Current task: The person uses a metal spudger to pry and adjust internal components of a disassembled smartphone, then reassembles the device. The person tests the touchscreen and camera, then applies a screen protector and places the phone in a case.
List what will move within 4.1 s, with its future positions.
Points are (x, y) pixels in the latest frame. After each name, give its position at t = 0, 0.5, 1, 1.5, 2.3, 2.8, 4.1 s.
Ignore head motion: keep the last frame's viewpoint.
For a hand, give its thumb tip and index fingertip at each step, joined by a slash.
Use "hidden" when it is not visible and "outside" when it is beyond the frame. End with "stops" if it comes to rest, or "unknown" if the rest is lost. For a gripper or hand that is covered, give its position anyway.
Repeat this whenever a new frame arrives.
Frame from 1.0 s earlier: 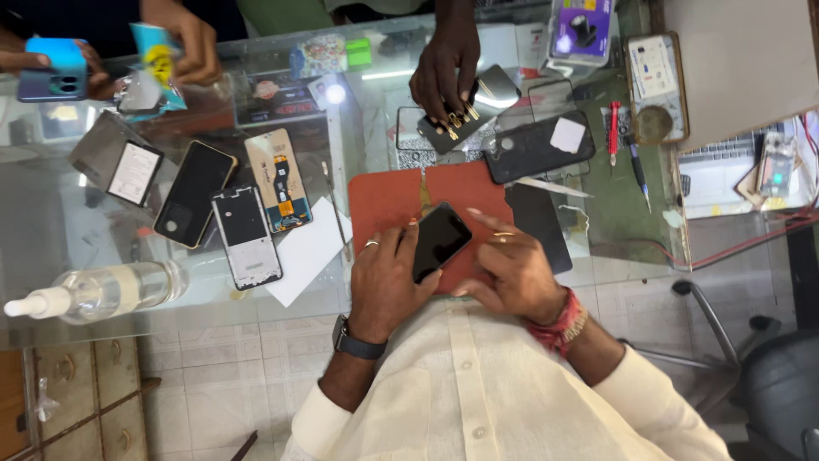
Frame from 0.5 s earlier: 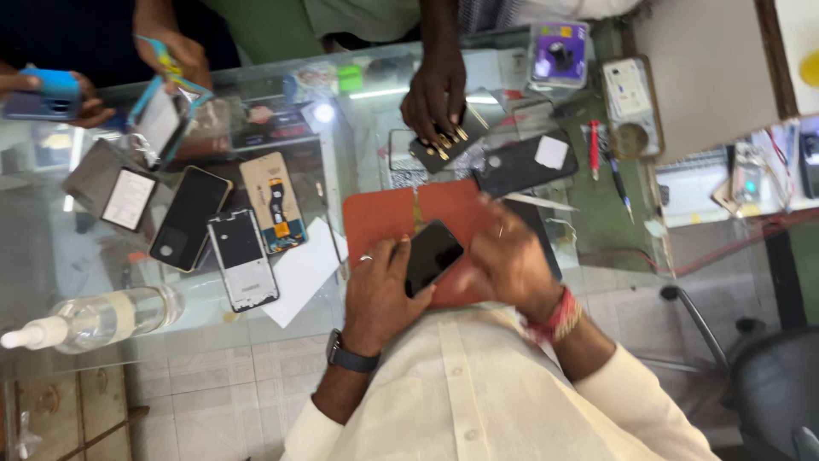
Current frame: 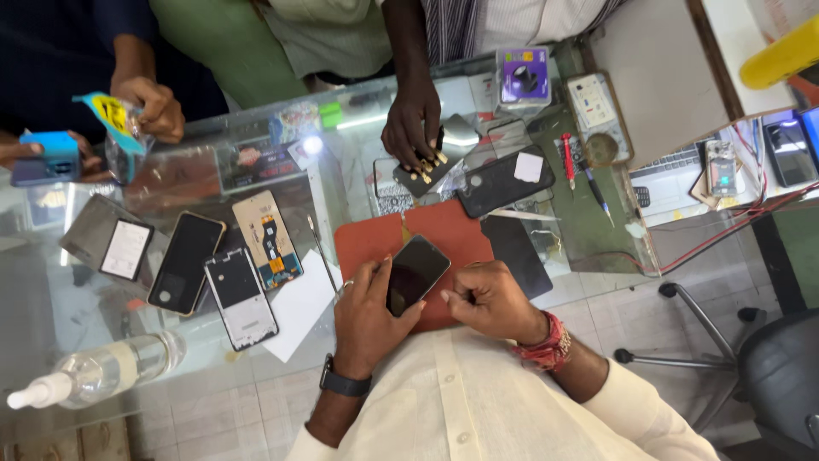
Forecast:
black-screen smartphone with pale edges: (415, 273) (413, 266) (451, 283) (457, 289) (447, 297) (441, 303) (420, 270)
left hand: (419, 306)/(388, 257) (426, 297)/(384, 244) (451, 309)/(420, 261) (464, 311)/(434, 265) (446, 323)/(426, 269) (455, 329)/(414, 282) (322, 275)/(309, 260)
right hand: (446, 295)/(473, 303) (462, 385)/(452, 373) (477, 287)/(464, 251) (467, 264)/(460, 258) (446, 299)/(459, 248) (479, 263)/(471, 268) (446, 297)/(460, 300)

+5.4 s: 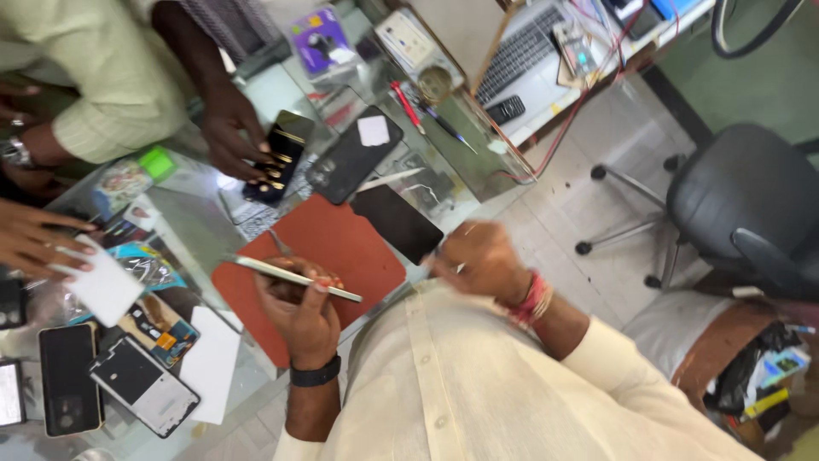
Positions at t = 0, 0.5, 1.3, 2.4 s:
black-screen smartphone with pale edges: (294, 278) (305, 271) (450, 192) (534, 151)
left hand: (323, 276)/(289, 264) (320, 264)/(300, 257) (479, 202)/(447, 175) (549, 147)/(550, 134)
right hand: (431, 255)/(451, 256) (570, 108)/(563, 113) (515, 151)/(506, 140) (591, 105)/(554, 125)

